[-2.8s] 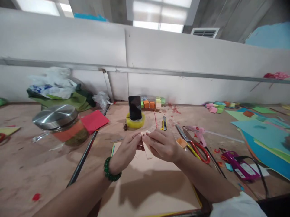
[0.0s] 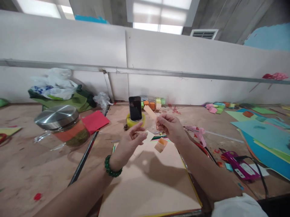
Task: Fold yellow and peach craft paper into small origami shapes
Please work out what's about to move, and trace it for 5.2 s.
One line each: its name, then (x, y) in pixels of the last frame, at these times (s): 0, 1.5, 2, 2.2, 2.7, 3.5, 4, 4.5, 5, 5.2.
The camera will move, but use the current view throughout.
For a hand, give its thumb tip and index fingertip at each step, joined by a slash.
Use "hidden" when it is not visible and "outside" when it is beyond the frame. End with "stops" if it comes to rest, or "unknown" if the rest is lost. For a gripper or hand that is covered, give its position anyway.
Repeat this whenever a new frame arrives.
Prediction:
narrow peach paper strip, zigzag pleated: (152, 115) (147, 138) (145, 140) (143, 139) (146, 134) (146, 132) (145, 135) (144, 136) (141, 143) (141, 143)
left hand: (148, 132)/(143, 122) (146, 137)/(146, 144) (147, 133)/(144, 142) (145, 131)/(146, 138) (147, 134)/(146, 144) (147, 136)/(148, 139) (147, 136)/(145, 143) (143, 141)/(139, 151) (144, 138)/(142, 148) (142, 140)/(143, 146)
right hand: (156, 118)/(157, 122) (149, 135)/(146, 140) (147, 137)/(145, 140) (150, 137)/(142, 138) (147, 131)/(147, 136) (146, 130)/(150, 133) (141, 138)/(145, 135) (142, 139)/(144, 143) (144, 144)/(140, 144) (144, 144)/(140, 144)

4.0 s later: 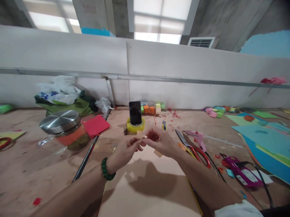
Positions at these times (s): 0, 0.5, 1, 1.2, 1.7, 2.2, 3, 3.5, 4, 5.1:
narrow peach paper strip, zigzag pleated: (144, 139) (139, 139) (134, 145) (134, 146) (136, 143) (139, 140) (137, 142) (136, 140) (135, 141) (138, 141)
left hand: (146, 140)/(144, 147) (142, 145)/(138, 155) (142, 142)/(141, 152) (141, 144)/(142, 150) (140, 146)/(143, 152) (144, 147)/(146, 149) (139, 147)/(145, 149) (141, 145)/(145, 149) (141, 141)/(143, 148) (139, 147)/(139, 126)
right hand: (140, 142)/(145, 139) (141, 143)/(143, 147) (143, 148)/(139, 148) (143, 148)/(139, 148) (143, 142)/(140, 146) (143, 139)/(148, 143) (142, 142)/(140, 145) (142, 141)/(141, 145) (142, 146)/(135, 148) (142, 142)/(143, 142)

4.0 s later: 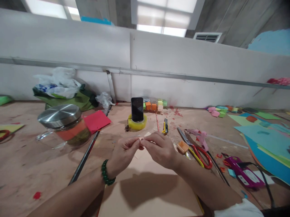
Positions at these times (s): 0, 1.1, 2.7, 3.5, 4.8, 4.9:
narrow peach paper strip, zigzag pleated: (141, 139) (144, 139) hidden (124, 153) stops
small peach paper sheet: hidden hidden (146, 144) (152, 150) (160, 211) (160, 210)
left hand: (145, 139)/(146, 146) (142, 145)/(143, 123) unknown
right hand: (146, 144)/(138, 145) (145, 140)/(146, 140) (163, 192)/(159, 185) (195, 189)/(187, 178) outside outside/(157, 210)

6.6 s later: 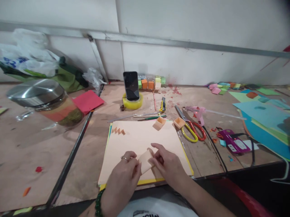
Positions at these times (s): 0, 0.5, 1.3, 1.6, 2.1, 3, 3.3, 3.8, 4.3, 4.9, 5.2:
small peach paper sheet: (145, 162) (145, 160) (146, 159) (147, 159) (142, 161) (144, 164) (144, 167) (147, 167) (149, 161) (152, 163) (156, 163)
left hand: (136, 162)/(138, 171) (132, 165)/(144, 157) (137, 176)/(147, 159) (137, 177)/(147, 160) (120, 167)/(134, 146) (128, 172)/(142, 161) (128, 174)/(144, 162) (126, 182)/(149, 169) (133, 179)/(149, 173) (137, 168)/(151, 160) (141, 171)/(152, 159)
right hand: (153, 158)/(150, 146) (153, 155)/(149, 146) (150, 153)/(148, 147) (150, 154)/(148, 146) (149, 154)/(148, 146) (148, 154)/(147, 149) (148, 168)/(145, 173) (155, 170)/(146, 172) (194, 155)/(185, 153) (189, 152)/(194, 154) (191, 145)/(189, 144)

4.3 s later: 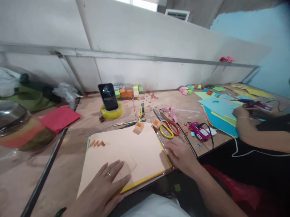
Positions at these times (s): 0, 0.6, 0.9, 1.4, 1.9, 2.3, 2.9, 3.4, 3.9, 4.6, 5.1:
small peach paper sheet: (129, 166) (132, 167) (135, 166) (129, 171) (128, 169) (134, 179) (137, 182) (132, 177) (135, 181) stops
green utility knife: (131, 124) (131, 124) (131, 124) (131, 124) (137, 121) (154, 137) (154, 156) (153, 165) (154, 176) (154, 181) (146, 190)
left hand: (116, 189)/(132, 178) (120, 176)/(134, 165) (124, 179)/(135, 164) (124, 169)/(127, 172) (122, 161)/(127, 161) (123, 165)/(128, 152) (128, 174)/(137, 159) (125, 166)/(135, 149) (134, 182)/(143, 166) stops
right hand: (170, 150)/(163, 151) (168, 149)/(172, 150) (168, 142)/(166, 141) (144, 121)/(142, 121) (150, 118)/(147, 119) (171, 143)/(167, 141) (170, 159)/(165, 157) (167, 159)/(170, 170) (164, 169)/(166, 177) (165, 174)/(170, 185) (158, 181)/(164, 191)

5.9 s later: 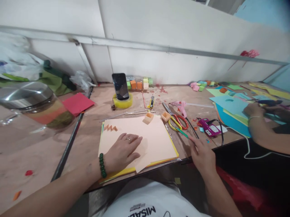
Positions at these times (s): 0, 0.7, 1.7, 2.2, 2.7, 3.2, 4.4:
small peach paper sheet: (139, 154) (131, 147) (132, 148) (130, 152) (128, 154) (130, 158) (135, 150)
peach paper offcut: (142, 166) (140, 162) (167, 130) (162, 130) (199, 173) hidden hidden
green utility knife: (180, 131) (185, 136) stops
left hand: (138, 152)/(143, 140) (134, 161)/(138, 132) (134, 156)/(132, 150) (130, 159)/(132, 148) (121, 153)/(130, 149) (125, 158)/(126, 154) (126, 149)/(124, 157)
right hand: (190, 140)/(188, 136) (146, 150)/(148, 154) (164, 139)/(160, 135) (163, 132)/(161, 126) (197, 172)/(191, 165) (134, 173)/(131, 157) (146, 147)/(145, 151)

